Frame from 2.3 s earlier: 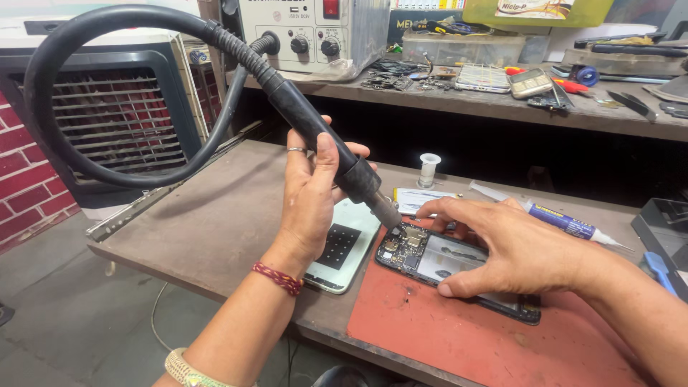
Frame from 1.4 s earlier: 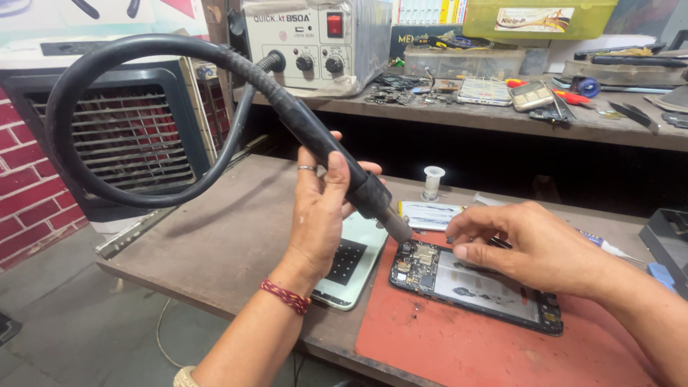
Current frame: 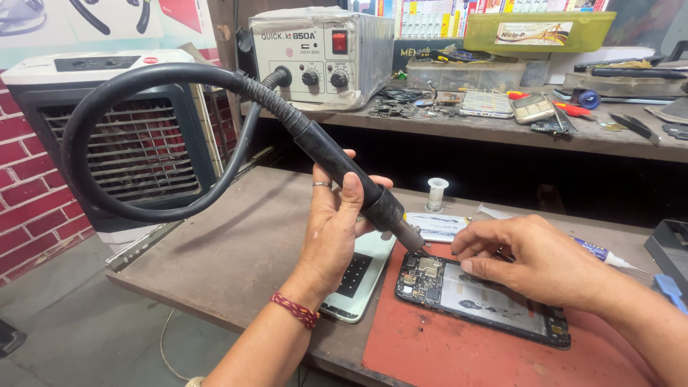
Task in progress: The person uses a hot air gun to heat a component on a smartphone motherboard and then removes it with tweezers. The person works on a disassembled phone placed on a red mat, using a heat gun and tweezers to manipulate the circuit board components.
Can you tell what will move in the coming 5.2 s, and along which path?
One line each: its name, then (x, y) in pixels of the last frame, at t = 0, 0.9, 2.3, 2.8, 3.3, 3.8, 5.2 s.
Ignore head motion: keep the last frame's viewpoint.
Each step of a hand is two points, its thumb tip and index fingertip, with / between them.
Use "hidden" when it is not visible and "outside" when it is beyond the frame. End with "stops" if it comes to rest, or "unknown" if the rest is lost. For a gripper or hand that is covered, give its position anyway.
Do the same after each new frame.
black hot air gun: (344, 171) (344, 171) (335, 167) (333, 168) (334, 169) (326, 165) (328, 166)
left hand: (350, 174)/(352, 152) (349, 173)/(351, 152) (341, 169)/(344, 150) (340, 170)/(341, 153) (342, 170)/(342, 153) (334, 167)/(334, 150) (333, 166)/(335, 148)
right hand: (464, 266)/(455, 256) (465, 263)/(464, 259) (469, 262)/(469, 259) (467, 262)/(467, 257) (461, 261)/(459, 256) stops

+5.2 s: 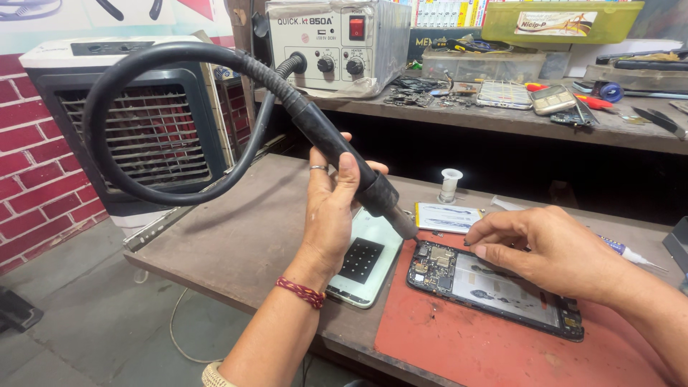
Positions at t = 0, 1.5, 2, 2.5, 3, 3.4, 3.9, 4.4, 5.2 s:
right hand: (475, 251)/(472, 246) (481, 251)/(473, 243) (482, 252)/(476, 246) (486, 253)/(471, 243) (459, 284)/(456, 247) (461, 290)/(454, 247) (470, 306)/(448, 243) (467, 311)/(447, 243) (464, 260)/(467, 233)

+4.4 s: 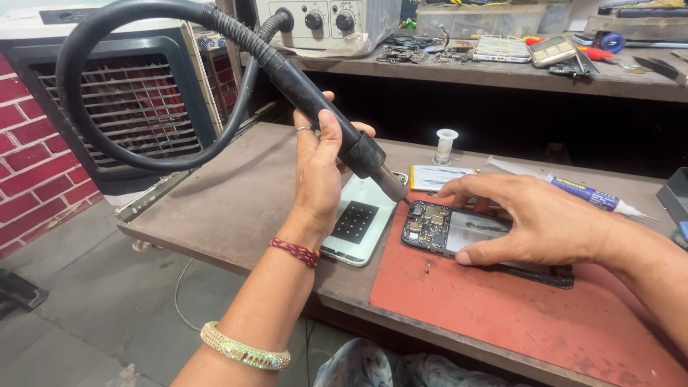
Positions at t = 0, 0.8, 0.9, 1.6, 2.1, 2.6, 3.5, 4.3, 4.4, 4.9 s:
left hand: (324, 109)/(332, 96) (326, 106)/(338, 93) (326, 109)/(339, 97) (334, 110)/(346, 96) (336, 111)/(346, 94) (333, 109)/(342, 95) stops
right hand: (461, 261)/(442, 198) (458, 214)/(462, 188) (456, 214)/(456, 186) (461, 216)/(455, 181) (462, 216)/(456, 182) (461, 216)/(455, 184) stops

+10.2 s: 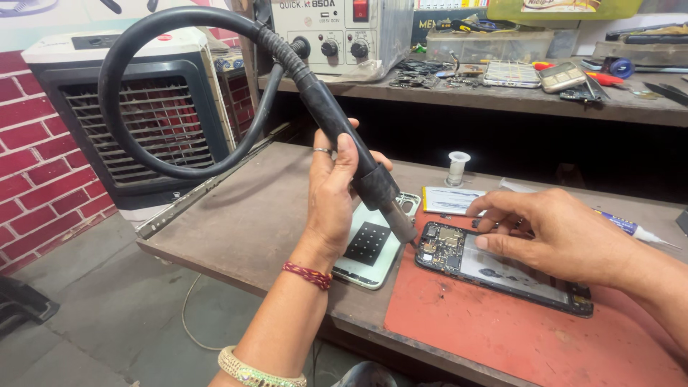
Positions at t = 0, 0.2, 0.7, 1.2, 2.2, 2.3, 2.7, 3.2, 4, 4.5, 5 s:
black hot air gun: (345, 139) (345, 137) (348, 138) (352, 139) (357, 141) (357, 141) (357, 141) (358, 141) (363, 142) stops
left hand: (343, 132)/(356, 124) (344, 132)/(358, 122) (343, 133)/(359, 121) (347, 134)/(363, 124) (354, 133)/(367, 124) (352, 133)/(367, 124) (351, 134)/(368, 125) (352, 134)/(367, 123) (359, 135)/(377, 125) stops

